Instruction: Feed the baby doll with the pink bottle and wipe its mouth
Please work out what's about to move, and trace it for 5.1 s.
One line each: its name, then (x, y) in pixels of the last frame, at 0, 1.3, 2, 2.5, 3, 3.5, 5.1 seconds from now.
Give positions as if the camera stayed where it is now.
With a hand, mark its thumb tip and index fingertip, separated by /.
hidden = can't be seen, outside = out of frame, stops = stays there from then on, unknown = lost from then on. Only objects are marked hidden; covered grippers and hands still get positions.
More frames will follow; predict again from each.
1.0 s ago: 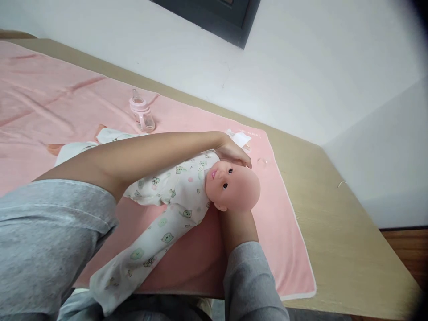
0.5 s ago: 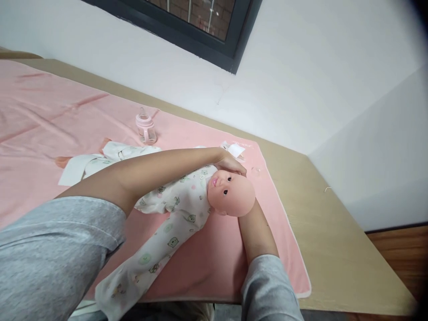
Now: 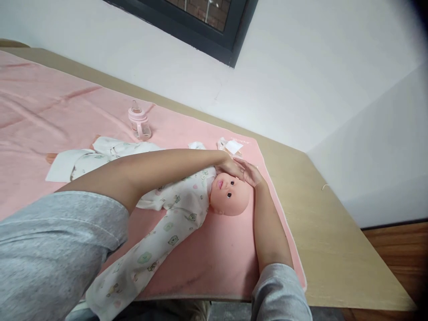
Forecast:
baby doll in white printed pajamas: (173, 187) (159, 165) stops
small white wipe: (233, 146) (239, 157) (224, 156) (224, 160) (215, 175) (216, 184) (218, 177)
left hand: (245, 184)/(241, 185) (212, 141)/(211, 142) (219, 160)/(221, 149) (226, 160)/(227, 157) (220, 175)/(217, 176) (215, 181)/(221, 184) (215, 174)/(220, 178)
right hand: (242, 161)/(236, 159) (240, 155)/(244, 150) (232, 150)/(235, 144) (227, 151)/(232, 135) unknown

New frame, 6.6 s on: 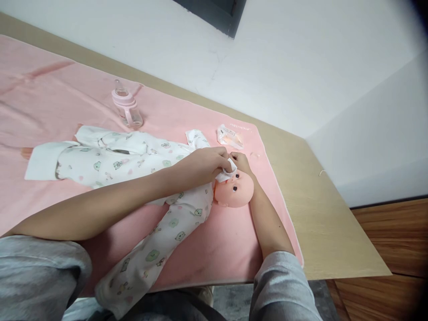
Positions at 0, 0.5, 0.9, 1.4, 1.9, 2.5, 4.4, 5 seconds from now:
left hand: (219, 168)/(228, 177) (215, 164)/(225, 174) (213, 171)/(223, 182) (219, 178)/(220, 183) (219, 175)/(221, 179) (219, 173)/(221, 177) (219, 168)/(230, 178) (218, 167)/(229, 176)

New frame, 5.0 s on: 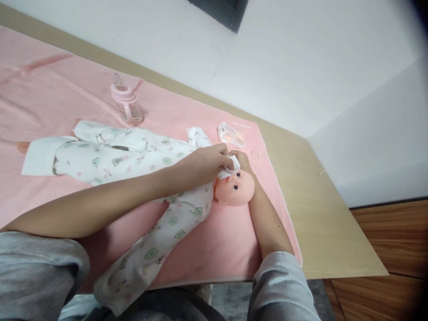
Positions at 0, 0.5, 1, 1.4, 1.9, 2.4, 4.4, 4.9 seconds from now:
pink baby bottle: (126, 101) (126, 101) (126, 101) (126, 101) (126, 101) (126, 101) (124, 104) (135, 96)
small white wipe: (230, 167) (228, 148) (216, 143) (221, 143) (222, 148) (244, 141) (233, 133) (233, 133)
left hand: (219, 165)/(230, 174) (218, 151)/(227, 158) (213, 141)/(220, 143) (217, 142)/(222, 140) (209, 134)/(208, 136) (80, 50)/(70, 32) (129, 112)/(134, 94) unknown

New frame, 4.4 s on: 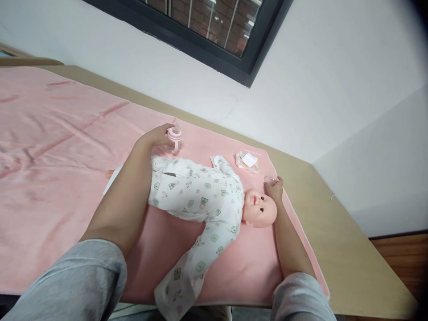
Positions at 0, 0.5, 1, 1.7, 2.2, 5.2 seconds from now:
pink baby bottle: (173, 140) (185, 135) (197, 130) (246, 162) (259, 166) (283, 179)
clear bottle cap: (270, 181) (270, 181) (271, 181) (277, 162) (294, 169) (293, 172)
right hand: (266, 182)/(277, 176) (266, 181)/(276, 176) (268, 180)/(278, 174) (268, 170)/(280, 148) (262, 179)/(314, 150) (296, 187)/(295, 188)

